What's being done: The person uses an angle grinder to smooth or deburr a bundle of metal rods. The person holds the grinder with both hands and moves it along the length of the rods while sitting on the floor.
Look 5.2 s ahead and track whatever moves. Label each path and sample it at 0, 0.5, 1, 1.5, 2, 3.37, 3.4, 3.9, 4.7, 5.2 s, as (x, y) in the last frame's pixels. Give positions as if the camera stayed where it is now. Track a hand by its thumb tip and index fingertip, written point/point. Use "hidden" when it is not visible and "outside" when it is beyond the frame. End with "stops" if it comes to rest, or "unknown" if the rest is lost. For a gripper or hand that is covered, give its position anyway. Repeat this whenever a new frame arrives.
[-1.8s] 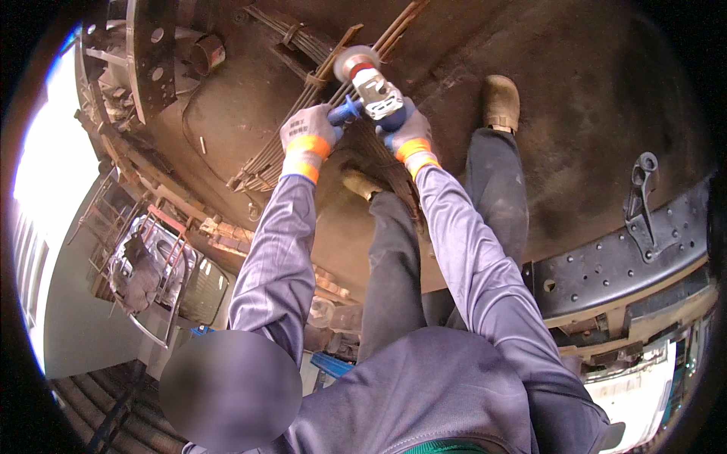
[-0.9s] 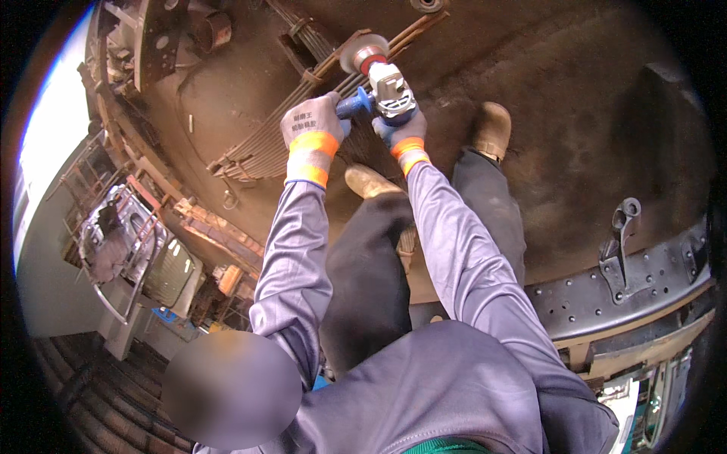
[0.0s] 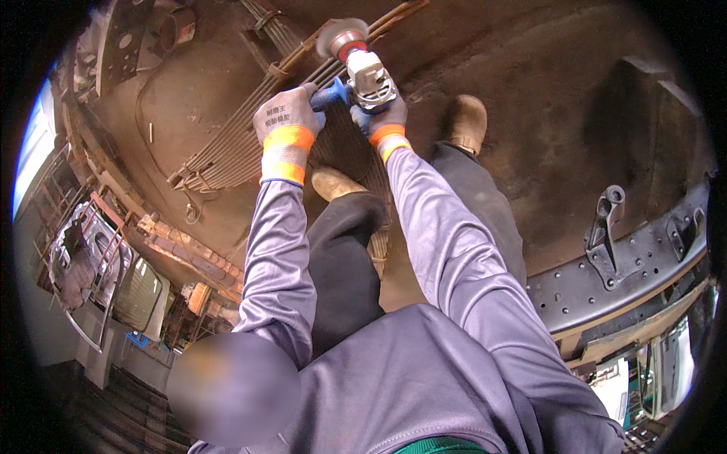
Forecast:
blue and silver angle grinder with wire cup brush: (366, 70) (374, 69) (379, 76) (332, 78) (350, 70) (371, 85) (368, 83) (396, 67) (409, 59) (418, 51)
left hand: (314, 114)/(311, 93) (319, 110)/(317, 90) (323, 116)/(320, 92) (246, 131)/(246, 105) (287, 107)/(287, 83) (327, 136)/(321, 123) (327, 133)/(321, 119) (345, 111)/(342, 98) (361, 99)/(358, 78) (372, 88)/(370, 69)
right hand: (385, 80)/(369, 70) (390, 81)/(375, 70) (384, 85)/(370, 72) (311, 105)/(281, 89) (307, 123)/(319, 93) (355, 129)/(363, 114) (353, 126)/(361, 110) (381, 97)/(381, 75) (416, 67)/(398, 58) (422, 66)/(405, 50)

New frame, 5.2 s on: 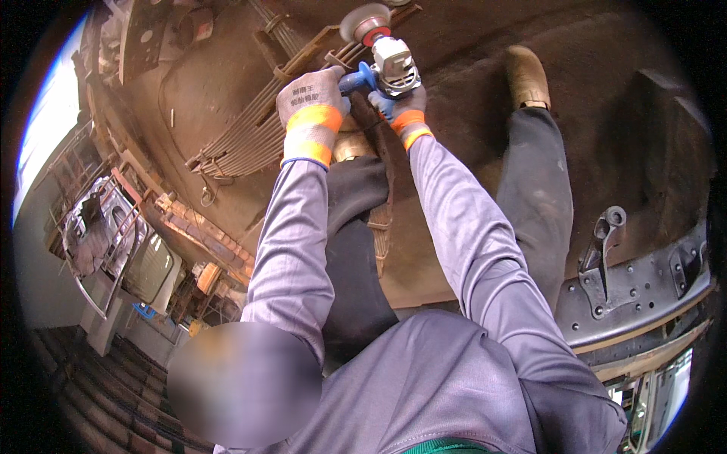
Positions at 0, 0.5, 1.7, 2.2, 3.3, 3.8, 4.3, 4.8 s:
blue and silver angle grinder with wire cup brush: (392, 59) (406, 51) (446, 42) (439, 39) (432, 35) (402, 50) (397, 43) (402, 36)
left hand: (338, 97)/(339, 80) (353, 89)/(352, 67) (400, 59)/(398, 43) (395, 57)/(393, 42) (389, 56)/(384, 39) (354, 81)/(352, 60) (348, 79)/(345, 58) (351, 68)/(349, 45)
right hand: (402, 72)/(387, 58) (382, 76)/(393, 59) (402, 68)/(418, 52) (394, 70)/(409, 55) (388, 71)/(401, 49) (371, 83)/(387, 55) (404, 57)/(391, 47) (416, 45)/(406, 34)

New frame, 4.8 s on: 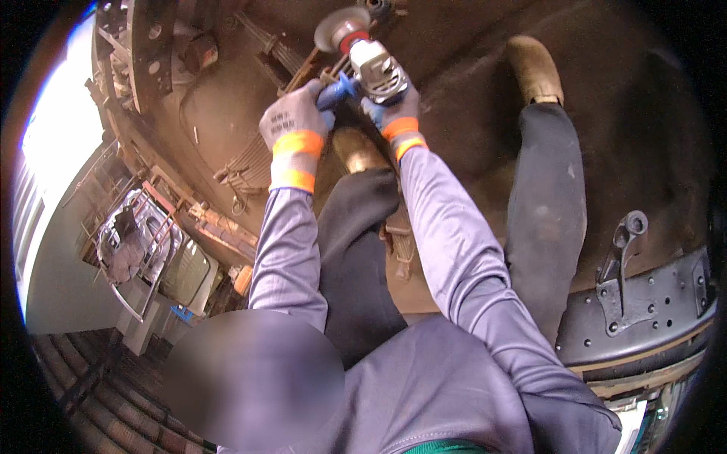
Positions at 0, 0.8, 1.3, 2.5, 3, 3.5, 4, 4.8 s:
blue and silver angle grinder with wire cup brush: (373, 65) (344, 110) (350, 105) (350, 121) (348, 81) (345, 70) (315, 42) (328, 11)
left hand: (324, 111)/(320, 87) (318, 161)/(308, 139) (322, 160)/(312, 145) (318, 169)/(312, 163) (318, 137)/(307, 123) (318, 130)/(314, 117) (323, 105)/(324, 113) (316, 85)/(316, 73)
right hand: (393, 68)/(381, 59) (363, 112)/(355, 106) (367, 113)/(358, 103) (368, 120)/(355, 117) (355, 103)/(354, 85) (366, 102)/(375, 76) (358, 60)/(363, 28) (376, 30)/(374, 2)

